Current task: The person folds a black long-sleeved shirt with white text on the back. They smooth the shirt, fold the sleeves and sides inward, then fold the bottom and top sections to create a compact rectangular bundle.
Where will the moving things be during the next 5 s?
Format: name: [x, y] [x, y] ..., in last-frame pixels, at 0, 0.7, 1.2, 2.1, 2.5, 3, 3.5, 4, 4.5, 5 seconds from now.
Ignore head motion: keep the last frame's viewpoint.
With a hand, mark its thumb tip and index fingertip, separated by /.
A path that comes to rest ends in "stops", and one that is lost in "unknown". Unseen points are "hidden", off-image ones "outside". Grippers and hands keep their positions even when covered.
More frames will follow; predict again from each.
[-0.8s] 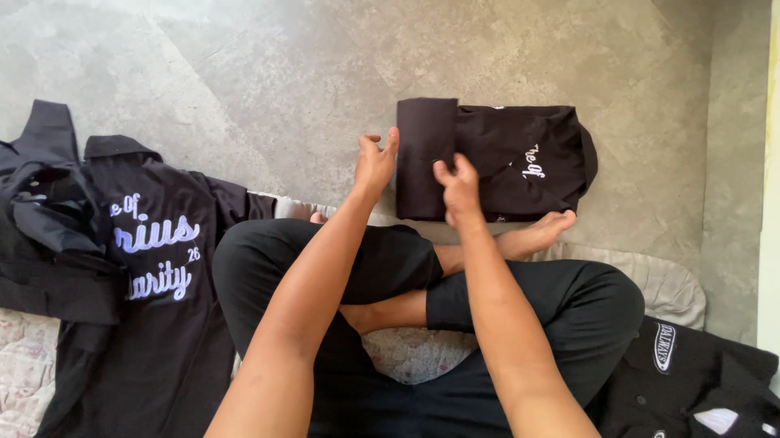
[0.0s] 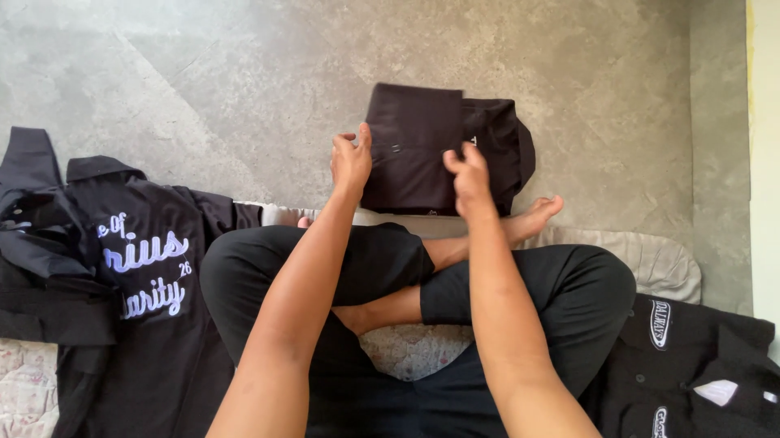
black folded button-up shirt: [441, 151] [418, 149] [418, 148] [415, 150] [412, 148] [410, 147] [411, 148] [443, 143] [427, 143] [394, 133]
left hand: [363, 126]/[353, 140] [344, 126]/[349, 137] [378, 123]/[364, 135] [380, 137]/[345, 136] [380, 140]/[345, 109] [411, 142]/[386, 103] [406, 150]/[393, 113] [424, 186]/[413, 136] [390, 164]/[378, 126] [417, 215]/[408, 145]
right hand: [441, 150]/[448, 139] [437, 158]/[456, 150] [442, 155]/[448, 144] [459, 160]/[478, 143] [411, 168]/[426, 139] [385, 187]/[416, 139] [389, 193]/[418, 139] [420, 191]/[453, 132] [500, 163]/[507, 157] [429, 172]/[473, 154]

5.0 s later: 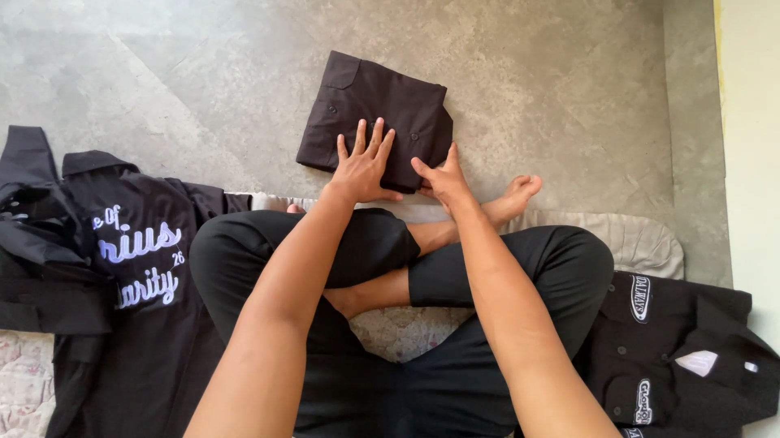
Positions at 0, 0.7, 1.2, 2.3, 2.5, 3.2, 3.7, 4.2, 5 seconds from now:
black folded button-up shirt: [377, 122] [379, 114] [386, 116] [409, 146] [409, 137] [408, 131] stops
left hand: [402, 200]/[391, 133] [391, 165]/[408, 136] [368, 132]/[379, 115] [342, 122]/[338, 124] [350, 130]/[342, 128] [356, 103]/[355, 104] [362, 85]/[348, 76] [407, 121]/[376, 86] [412, 142]/[394, 103]
right hand: [412, 158]/[456, 142] [430, 138]/[456, 132] [454, 152]/[473, 125] [473, 126]/[467, 129] [467, 132]/[474, 130] [468, 112]/[475, 103] [467, 100]/[480, 83] [426, 105]/[445, 81] [408, 139]/[424, 109]

